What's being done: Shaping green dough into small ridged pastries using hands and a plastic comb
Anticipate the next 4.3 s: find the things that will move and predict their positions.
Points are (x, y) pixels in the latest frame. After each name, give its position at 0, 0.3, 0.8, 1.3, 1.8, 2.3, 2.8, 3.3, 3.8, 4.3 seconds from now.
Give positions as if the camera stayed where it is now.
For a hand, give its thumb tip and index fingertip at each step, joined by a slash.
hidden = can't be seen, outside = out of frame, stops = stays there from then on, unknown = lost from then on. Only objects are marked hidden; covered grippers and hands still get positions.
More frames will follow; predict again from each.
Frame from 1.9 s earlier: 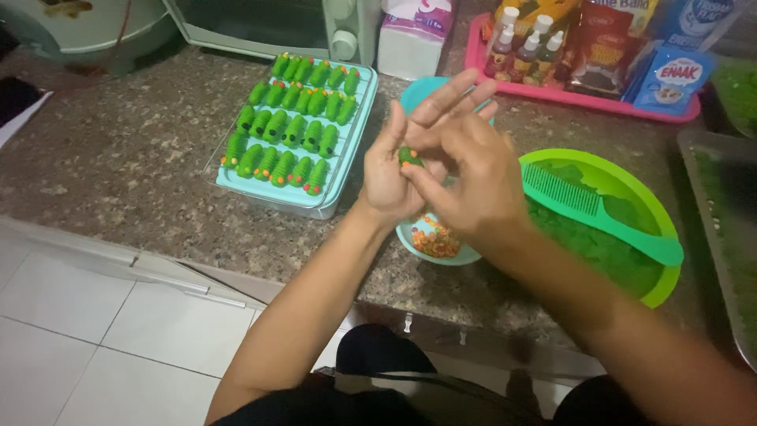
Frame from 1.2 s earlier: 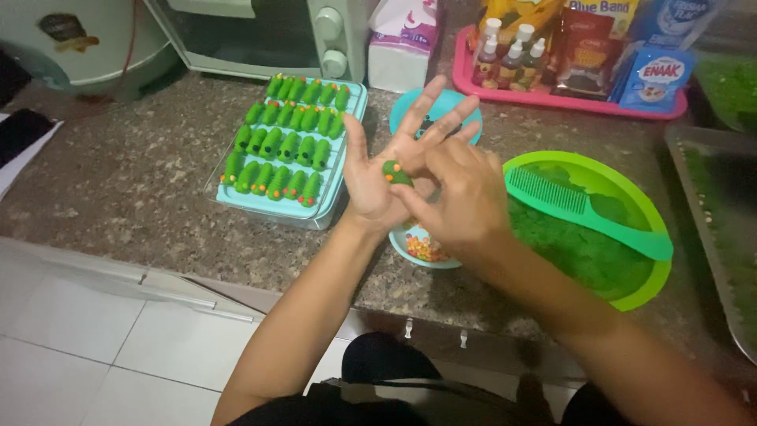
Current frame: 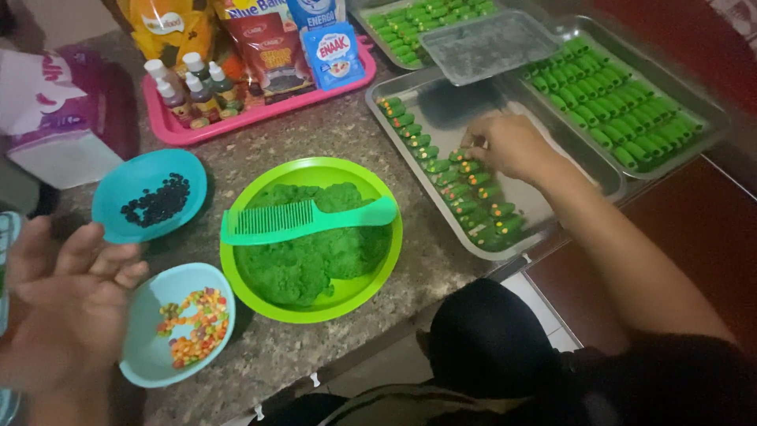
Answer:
green plastic comb: (312, 219) (312, 219) (312, 219) (307, 223) (303, 200) (290, 216) stops
left hand: outside/(39, 226) (22, 284)/(44, 226) outside/(44, 229) outside/(36, 234) (166, 216)/(189, 160) (163, 229)/(187, 178) (208, 247)/(231, 190) (209, 245)/(236, 190) (213, 243)/(243, 190) (231, 215)/(250, 168)
right hand: (469, 156)/(467, 146) (466, 149)/(456, 148) (480, 132)/(457, 123) (338, 221)/(323, 191) (337, 205)/(318, 182) (311, 268)/(276, 231) (309, 243)/(306, 235) (319, 224)/(313, 223) (317, 222)/(317, 230) (296, 211)/(274, 186)

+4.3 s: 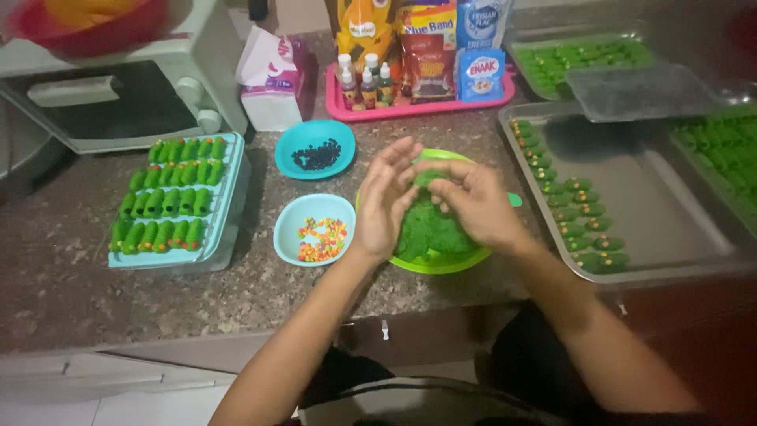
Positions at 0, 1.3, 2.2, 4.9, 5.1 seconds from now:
small oblong green dough piece: (435, 181) (409, 188) (407, 188) hidden hidden
left hand: (390, 168)/(407, 142) (384, 136)/(447, 124) (382, 137)/(424, 121) (417, 190)/(401, 145) (359, 156)/(412, 133)
right hand: (430, 182)/(419, 160) (407, 197)/(416, 187) (405, 181)/(399, 144) (356, 163)/(408, 133) (369, 152)/(385, 91)

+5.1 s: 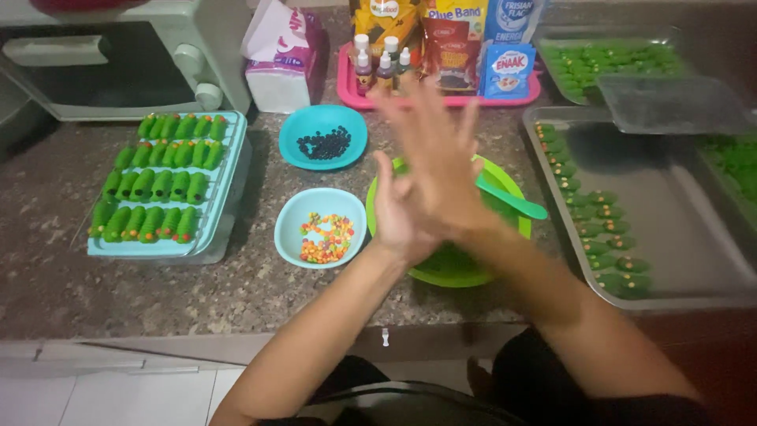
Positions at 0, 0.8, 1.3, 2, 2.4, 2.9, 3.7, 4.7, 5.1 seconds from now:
small oblong green dough piece: hidden hidden (432, 203) (423, 198) (419, 195) (415, 180) hidden hidden hidden
left hand: (378, 153)/(439, 132) (390, 199)/(374, 141) (405, 149)/(452, 153) (395, 148)/(446, 136) (422, 148)/(430, 123) (369, 137)/(424, 120) (342, 146)/(423, 116) (367, 152)/(433, 131) (372, 181)/(415, 147)
right hand: (393, 151)/(414, 81) (378, 148)/(385, 82) (429, 129)/(418, 65) (390, 159)/(382, 103) (459, 145)/(436, 110) (405, 199)/(420, 177) (389, 208)/(386, 112) (383, 197)/(363, 118) (372, 168)/(377, 94)

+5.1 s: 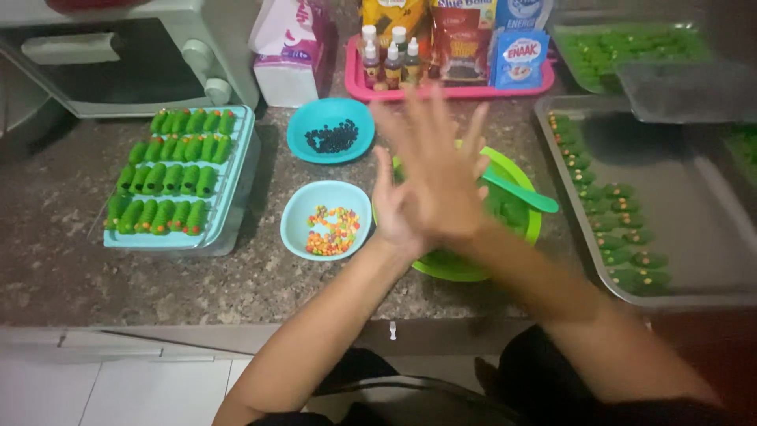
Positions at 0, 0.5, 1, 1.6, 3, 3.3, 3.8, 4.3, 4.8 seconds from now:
small oblong green dough piece: hidden hidden hidden hidden (390, 182) (396, 177) (404, 186) (413, 195) (417, 173)
left hand: (377, 172)/(421, 136) (380, 140)/(442, 113) (378, 141)/(437, 114) (370, 140)/(428, 113) (329, 140)/(393, 107) (339, 133)/(405, 105) (351, 199)/(369, 129) (350, 145)/(426, 129) (329, 127)/(390, 86)
right hand: (376, 158)/(382, 83) (386, 157)/(387, 76) (403, 154)/(378, 85) (379, 141)/(390, 74) (390, 193)/(391, 170) (389, 187)/(393, 164) (362, 152)/(371, 85) (423, 144)/(401, 73) (413, 183)/(412, 166)

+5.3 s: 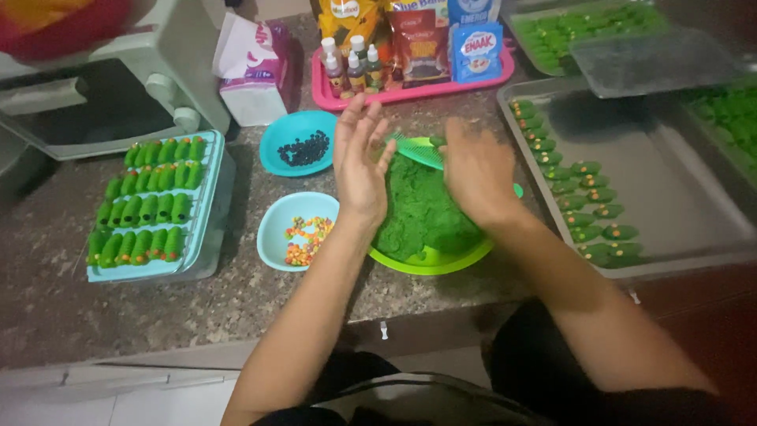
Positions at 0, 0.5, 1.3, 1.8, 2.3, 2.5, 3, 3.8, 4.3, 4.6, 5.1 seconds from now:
green plastic comb: (438, 159) (438, 159) (431, 163) (432, 163) (408, 171) (409, 172) (448, 197) (420, 167) (427, 179) (435, 183) (402, 192)
small oblong green dough piece: (436, 141) (442, 135) (423, 142) (413, 147) hidden hidden hidden (399, 146) (410, 145) (433, 143) (381, 165)
left hand: (363, 123)/(359, 99) (378, 131)/(361, 102) (383, 133)/(399, 118) (401, 145)/(403, 127) (384, 154)/(410, 149) (402, 154)/(409, 133) (417, 156)/(407, 137) (379, 142)/(385, 131) (386, 142)/(393, 135) (396, 155)/(353, 118) (337, 139)/(369, 100)
right hand: (445, 153)/(456, 143) (443, 146)/(458, 130) (421, 150)/(434, 138) (415, 149)/(416, 130) (384, 143)/(389, 79) (395, 119)/(411, 64) (416, 98)/(409, 77) (403, 151)/(403, 142) (415, 151)/(410, 136) (437, 145)/(431, 134) (388, 168)/(381, 152)

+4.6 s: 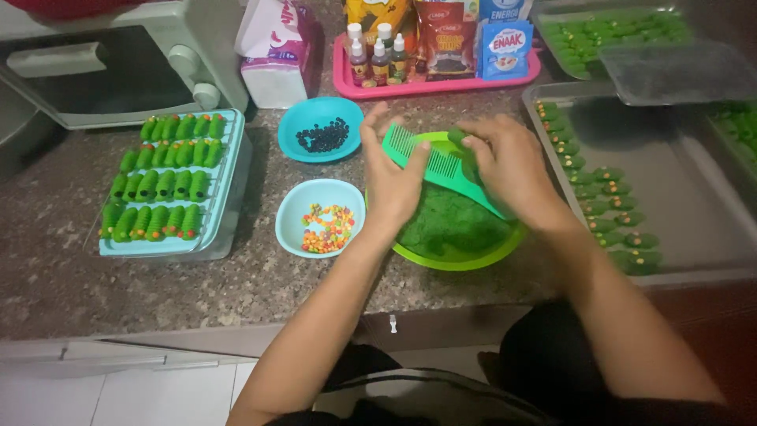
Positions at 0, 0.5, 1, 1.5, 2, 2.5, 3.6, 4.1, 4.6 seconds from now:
green plastic comb: (461, 178) (432, 183) stops
small oblong green dough piece: (459, 137) (411, 155) (294, 161) (267, 177) (277, 185) (282, 185) (293, 195) (285, 188) (288, 188)
left hand: (423, 146)/(382, 105) (370, 124)/(402, 87) (274, 113)/(313, 80) (265, 144)/(285, 107) (278, 156)/(296, 109) (284, 159)/(294, 112) (276, 142)/(325, 124) (252, 139)/(306, 117) (257, 139)/(305, 118)
right hand: (463, 139)/(458, 127) (418, 158)/(411, 141) (402, 190)/(399, 182) (349, 269)/(359, 252) (345, 224)/(345, 229) (352, 230)/(359, 236) (292, 184)/(297, 183) (342, 218)/(343, 223) (351, 236)/(351, 238)

